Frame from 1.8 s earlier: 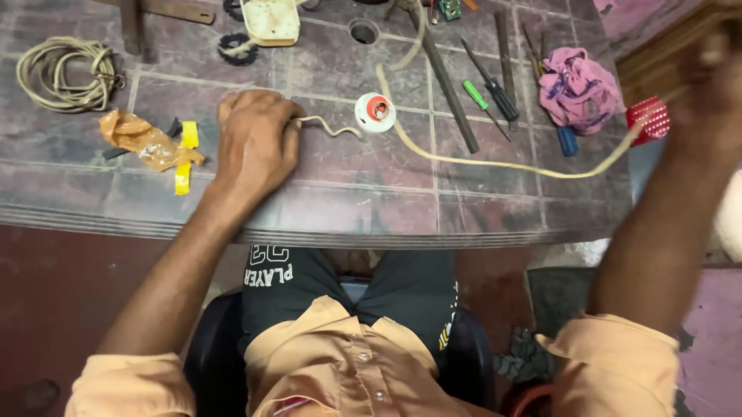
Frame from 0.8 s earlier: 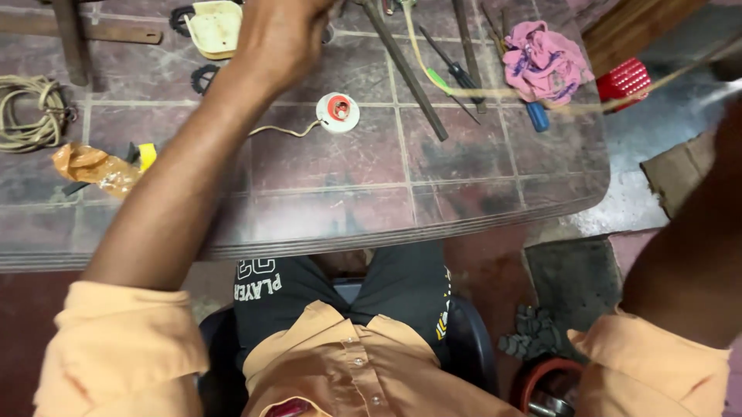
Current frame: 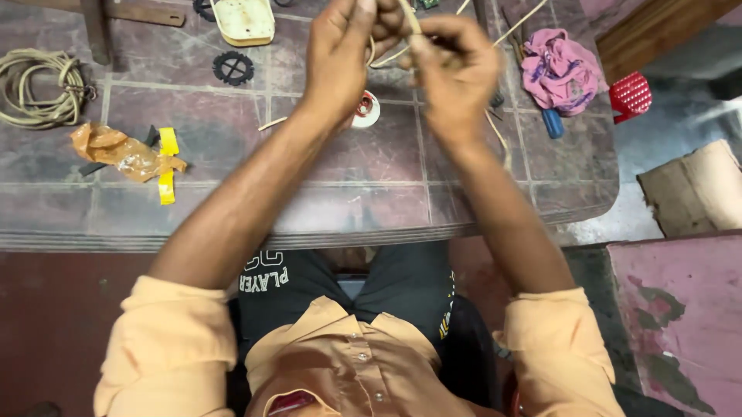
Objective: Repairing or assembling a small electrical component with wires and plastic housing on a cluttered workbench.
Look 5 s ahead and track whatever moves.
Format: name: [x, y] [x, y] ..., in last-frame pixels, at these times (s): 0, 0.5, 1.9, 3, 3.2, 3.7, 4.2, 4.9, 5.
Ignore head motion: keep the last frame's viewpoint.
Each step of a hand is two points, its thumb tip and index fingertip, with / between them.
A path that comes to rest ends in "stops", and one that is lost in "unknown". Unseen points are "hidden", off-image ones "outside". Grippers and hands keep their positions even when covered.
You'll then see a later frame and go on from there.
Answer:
long cream electrical wire: [412, 29] [446, 54] [458, 60] [461, 79] [464, 81] [475, 78] [487, 72] [492, 60] [491, 67]
left hand: [374, 5]/[393, 19] [349, 21]/[360, 17] [353, 27]/[358, 35] [358, 37]/[362, 31] [354, 35]/[359, 33] [356, 35]/[358, 45] [380, 47]/[374, 7] [382, 73]/[396, 59] [383, 72]/[395, 58]
right hand: [409, 41]/[410, 27] [362, 68]/[363, 70] [379, 73]/[377, 74] [385, 73]/[381, 90] [382, 75]/[379, 91] [384, 77]/[380, 85] [399, 73]/[398, 71] [415, 79]/[413, 69] [412, 76]/[409, 67]

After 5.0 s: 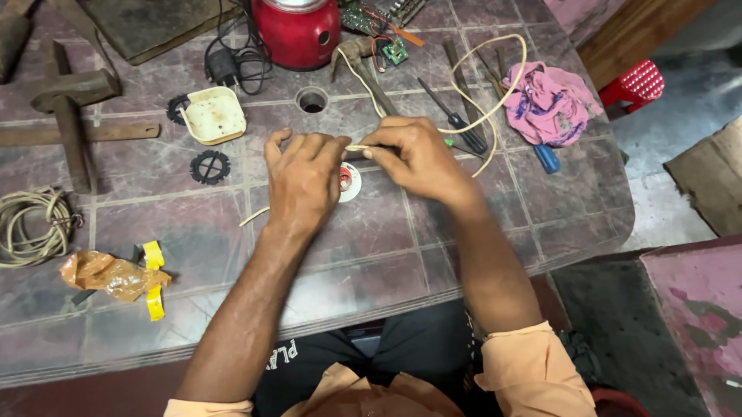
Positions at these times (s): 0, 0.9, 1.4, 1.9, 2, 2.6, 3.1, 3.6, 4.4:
long cream electrical wire: [446, 130] [346, 117] [335, 120] [329, 132] [327, 132] [307, 179] [336, 130] [329, 139] [329, 143]
left hand: [339, 156]/[348, 140] [293, 123]/[304, 114] [285, 127]/[293, 124] [279, 125]/[291, 118] [279, 126]/[291, 105] [258, 132]/[280, 152] [301, 128]/[311, 105] [290, 122]/[296, 120] [289, 123]/[295, 118]
right hand: [368, 154]/[363, 145] [365, 129]/[341, 130] [348, 143]/[333, 121] [328, 161]/[337, 110] [334, 156]/[341, 112] [314, 186]/[307, 171] [351, 145]/[344, 158] [326, 158]/[354, 162] [333, 163]/[330, 166]

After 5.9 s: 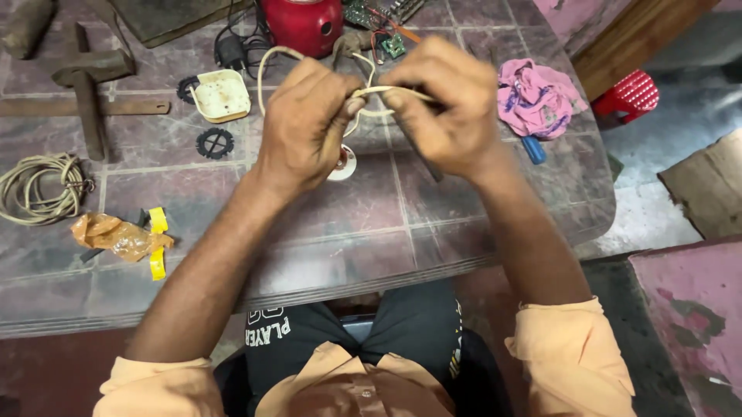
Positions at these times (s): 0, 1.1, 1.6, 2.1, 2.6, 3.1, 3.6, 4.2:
long cream electrical wire: [371, 93] [342, 141] [345, 126] [359, 116] [379, 123] [353, 133] [359, 145] [358, 142]
left hand: [358, 97]/[357, 88] [294, 74]/[312, 79] [308, 91]/[333, 92] [337, 111]/[291, 60] [363, 140]/[366, 117] [331, 103]/[355, 102] [290, 96]/[325, 112] [325, 103]/[343, 100]
right hand: [387, 93]/[393, 83] [340, 151]/[354, 152] [353, 145]/[377, 152] [372, 140]/[393, 143] [396, 133]/[393, 127] [359, 144]/[362, 155] [356, 164]/[363, 161] [360, 155]/[380, 160]

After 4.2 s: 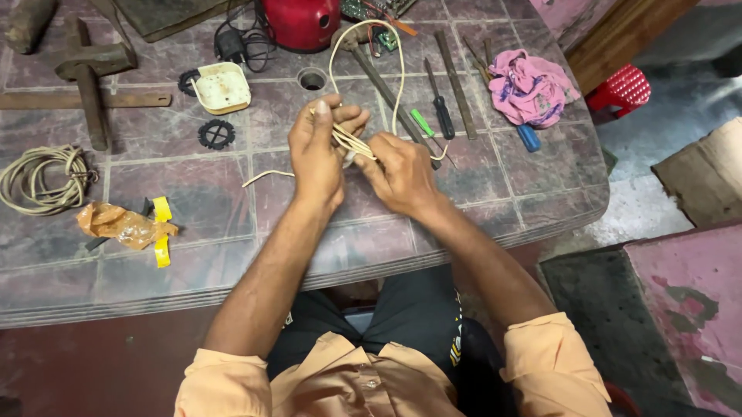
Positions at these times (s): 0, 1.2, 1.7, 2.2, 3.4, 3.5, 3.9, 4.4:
long cream electrical wire: [354, 141] [375, 139] [375, 153] [373, 131] [347, 148] [337, 144] [383, 147] [376, 147]
left hand: [322, 105]/[338, 103] [366, 179]/[384, 132] [351, 163]/[346, 162] [353, 109]/[361, 110] [274, 95]/[295, 110] [290, 97]/[301, 99] [352, 165]/[360, 130] [372, 155]/[353, 148]
right hand: [356, 153]/[375, 158] [370, 168]/[379, 160] [387, 158]/[389, 157] [383, 160]/[380, 130] [360, 167]/[358, 146] [366, 166]/[360, 148] [369, 165]/[366, 152] [386, 154]/[385, 144]

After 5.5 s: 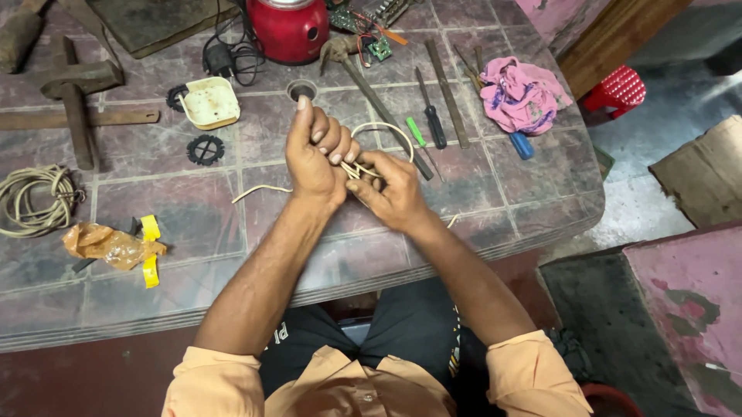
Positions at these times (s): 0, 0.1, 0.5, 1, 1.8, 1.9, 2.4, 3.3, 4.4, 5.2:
long cream electrical wire: [354, 169] [354, 168] [353, 172] [341, 161] [376, 147] [372, 154] [367, 152] [347, 139] [361, 142] [369, 167]
left hand: [296, 100]/[314, 138] [302, 101]/[315, 136] [286, 101]/[311, 136] [271, 97]/[303, 121] [371, 188]/[384, 132] [360, 169]/[364, 144] [350, 160]/[337, 157] [314, 92]/[335, 98] [337, 111]/[354, 113] [354, 171]/[359, 151]
right hand: [348, 180]/[357, 160] [347, 181]/[356, 162] [347, 178]/[363, 182] [349, 170]/[360, 174] [367, 169]/[374, 165] [365, 169]/[375, 167] [382, 158]/[382, 150] [368, 156]/[366, 141] [366, 160]/[374, 166] [365, 174]/[366, 165]

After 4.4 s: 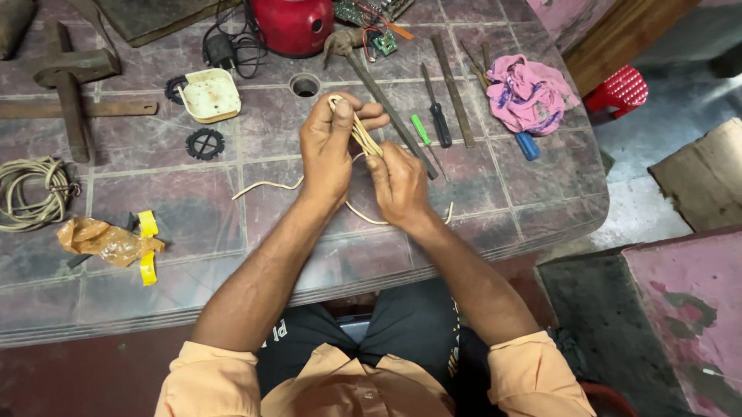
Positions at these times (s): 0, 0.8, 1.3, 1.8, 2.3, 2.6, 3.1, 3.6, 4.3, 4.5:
long cream electrical wire: [363, 137] [370, 162] [368, 142] [353, 134] [319, 151] [324, 162] [336, 169] [330, 156] [353, 170] [358, 147]
left hand: [339, 104]/[356, 107] [355, 167]/[361, 146] [360, 151]/[345, 145] [337, 100]/[349, 112] [270, 89]/[294, 93] [257, 74]/[285, 121] [282, 92]/[300, 127] [308, 106]/[285, 91] [364, 187]/[340, 171] [362, 151]/[348, 154]
right hand: [368, 155]/[376, 161] [366, 170]/[368, 160] [392, 150]/[386, 142] [368, 164]/[366, 138] [347, 171]/[336, 148] [345, 182]/[336, 156] [342, 182]/[346, 158] [353, 173]/[354, 150] [359, 177]/[355, 161] [369, 161]/[366, 145]

